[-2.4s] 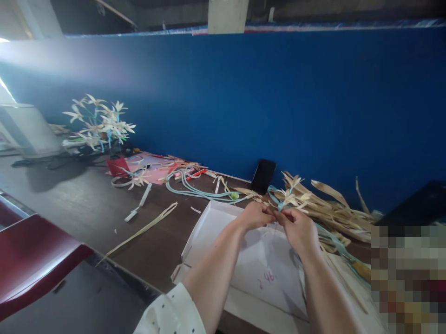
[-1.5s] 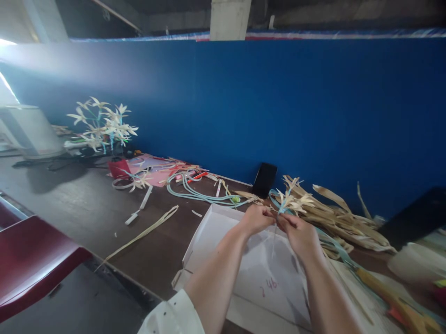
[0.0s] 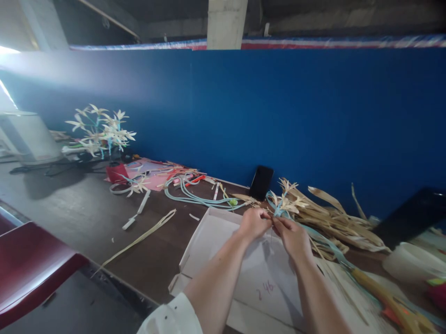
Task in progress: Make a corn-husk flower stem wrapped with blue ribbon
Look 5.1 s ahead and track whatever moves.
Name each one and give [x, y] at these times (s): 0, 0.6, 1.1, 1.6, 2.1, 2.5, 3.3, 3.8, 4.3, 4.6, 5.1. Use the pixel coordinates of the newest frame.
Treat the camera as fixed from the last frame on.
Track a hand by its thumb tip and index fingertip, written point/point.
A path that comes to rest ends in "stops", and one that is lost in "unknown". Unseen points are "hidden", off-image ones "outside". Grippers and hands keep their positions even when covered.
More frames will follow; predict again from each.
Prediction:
left hand: [270, 221]/[272, 221] [274, 223]/[273, 222] [275, 219]/[272, 220] [278, 222]/[274, 222] [277, 225]/[271, 223] [279, 227]/[273, 223] [277, 221]/[272, 221] stops
right hand: [274, 217]/[271, 218] [275, 216]/[273, 219] [274, 214]/[274, 215] [275, 218]/[278, 219] [273, 218]/[275, 220] [274, 219]/[280, 221] [275, 217]/[274, 214] [274, 219]/[276, 218] [274, 219]/[276, 219] [274, 218]/[277, 219] [276, 215]/[281, 217]

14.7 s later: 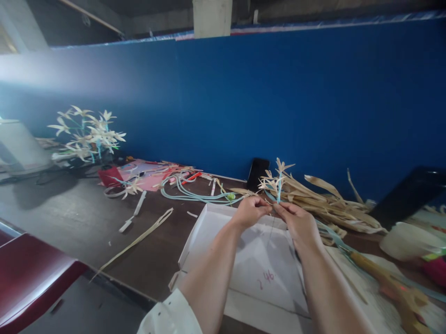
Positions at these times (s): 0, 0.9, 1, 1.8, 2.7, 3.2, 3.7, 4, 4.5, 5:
corn-husk flower sprig with blue-wrapped stem: [278, 194] [277, 194] [276, 194] [281, 196] [285, 200] [280, 197] [281, 197] [281, 197] [282, 197] [280, 193]
right hand: [274, 204]/[273, 202] [276, 206]/[274, 205] [275, 206]/[275, 204] [273, 205]/[275, 205] [274, 205]/[281, 210] [275, 203]/[274, 207] [274, 206]/[273, 207] [275, 205]/[275, 207] stops

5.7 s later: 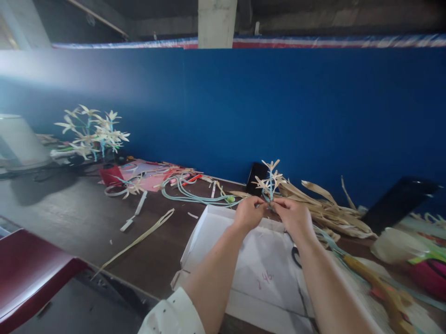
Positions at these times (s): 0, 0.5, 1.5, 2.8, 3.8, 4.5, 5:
left hand: [266, 204]/[266, 207] [263, 203]/[263, 206] [265, 206]/[266, 208] [268, 213]/[269, 211] [267, 206]/[266, 211] stops

